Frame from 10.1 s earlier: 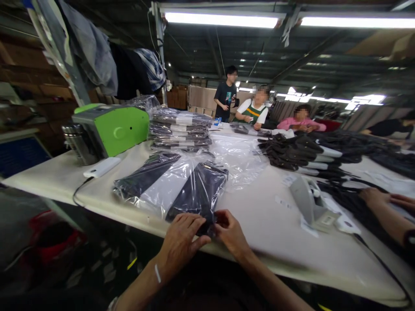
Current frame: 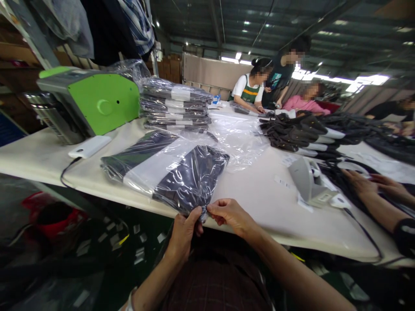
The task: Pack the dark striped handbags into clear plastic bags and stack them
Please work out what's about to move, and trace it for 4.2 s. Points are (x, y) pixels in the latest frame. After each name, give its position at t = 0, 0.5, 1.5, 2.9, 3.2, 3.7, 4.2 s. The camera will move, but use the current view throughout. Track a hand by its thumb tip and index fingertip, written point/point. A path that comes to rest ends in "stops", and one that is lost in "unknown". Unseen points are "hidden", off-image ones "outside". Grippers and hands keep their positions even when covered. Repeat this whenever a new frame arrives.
dark striped handbag in clear plastic bag: (167, 169) (167, 172) (176, 177) (176, 173) (174, 174) (179, 180) (190, 110)
left hand: (200, 206)/(201, 224) (200, 208)/(204, 219) (226, 239)/(228, 228) (143, 187)/(139, 169) (180, 220)/(186, 202) (175, 202)/(191, 192) (190, 81)/(190, 75)
right hand: (207, 207)/(213, 214) (205, 212)/(208, 205) (231, 199)/(227, 195) (216, 194)/(214, 175) (240, 210)/(230, 206) (238, 222)/(231, 229) (233, 211)/(225, 215)

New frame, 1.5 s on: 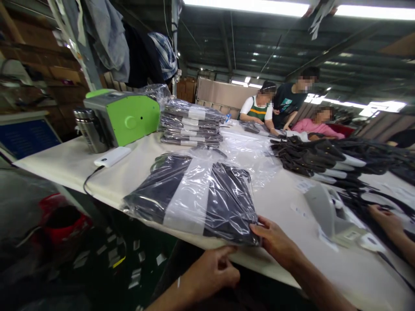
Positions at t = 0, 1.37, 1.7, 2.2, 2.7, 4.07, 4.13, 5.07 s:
dark striped handbag in clear plastic bag: (193, 195) (193, 194) (192, 193) (195, 197) (210, 135) (265, 73) (249, 64) (193, 107)
left hand: (242, 272)/(243, 258) (158, 201)/(156, 183) (192, 242)/(200, 222) (187, 221)/(204, 212) (215, 109)/(214, 104) (216, 91)/(213, 91) (206, 85)/(204, 84) (191, 109)/(190, 109)
right hand: (247, 225)/(241, 219) (229, 216)/(228, 195) (258, 239)/(246, 233) (255, 253)/(245, 260) (250, 238)/(239, 242) unknown

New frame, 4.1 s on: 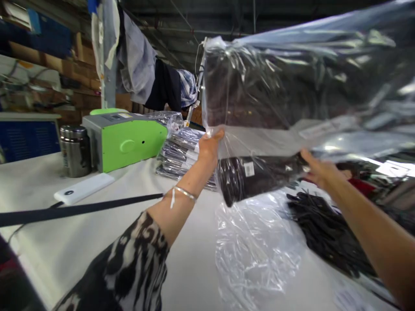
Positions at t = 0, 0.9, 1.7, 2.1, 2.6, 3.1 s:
dark striped handbag in clear plastic bag: (285, 121) (202, 142) stops
left hand: (224, 131)/(221, 130) (201, 144)/(200, 145) (240, 238)/(236, 224) (253, 282)/(243, 252) (247, 247)/(242, 240) (215, 220)/(217, 215)

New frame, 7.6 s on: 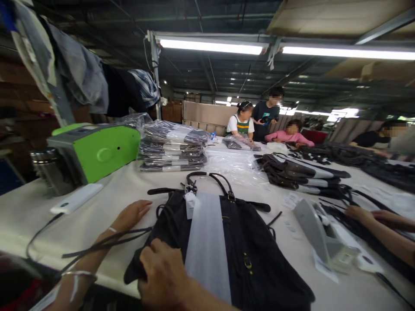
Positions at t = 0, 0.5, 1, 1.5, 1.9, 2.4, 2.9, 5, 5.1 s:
black handbag with white band and tags: (207, 251) (202, 253) (203, 250) (206, 249) (205, 253) (207, 243) (206, 251) (175, 254) (179, 249)
left hand: (148, 206)/(151, 204) (91, 210)/(93, 208) (190, 192)/(187, 194) (187, 182)/(188, 187) (180, 219)/(183, 208) (180, 213)/(177, 210) (181, 212)/(179, 215) (191, 182)/(193, 169) (198, 186)/(199, 171)
right hand: (132, 289)/(140, 269) (177, 257)/(180, 231) (176, 260)/(179, 233) unknown

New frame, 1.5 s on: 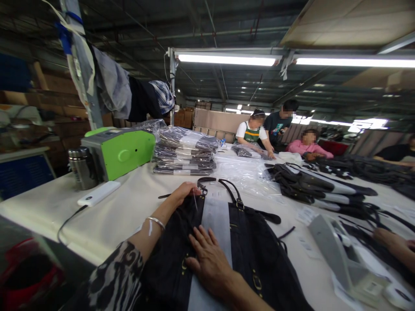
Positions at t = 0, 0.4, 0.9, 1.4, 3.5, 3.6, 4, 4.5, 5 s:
black handbag with white band and tags: (214, 255) (214, 258) (215, 249) (214, 257) (184, 256) (187, 252) (187, 248) (191, 248) (222, 254)
left hand: (198, 186)/(198, 190) (191, 221)/(193, 212) (190, 215)/(187, 213) (191, 215)/(189, 218) (202, 186)/(204, 174) (208, 190)/(210, 176) (170, 203)/(166, 202) (154, 212)/(146, 215) (201, 188)/(196, 185)

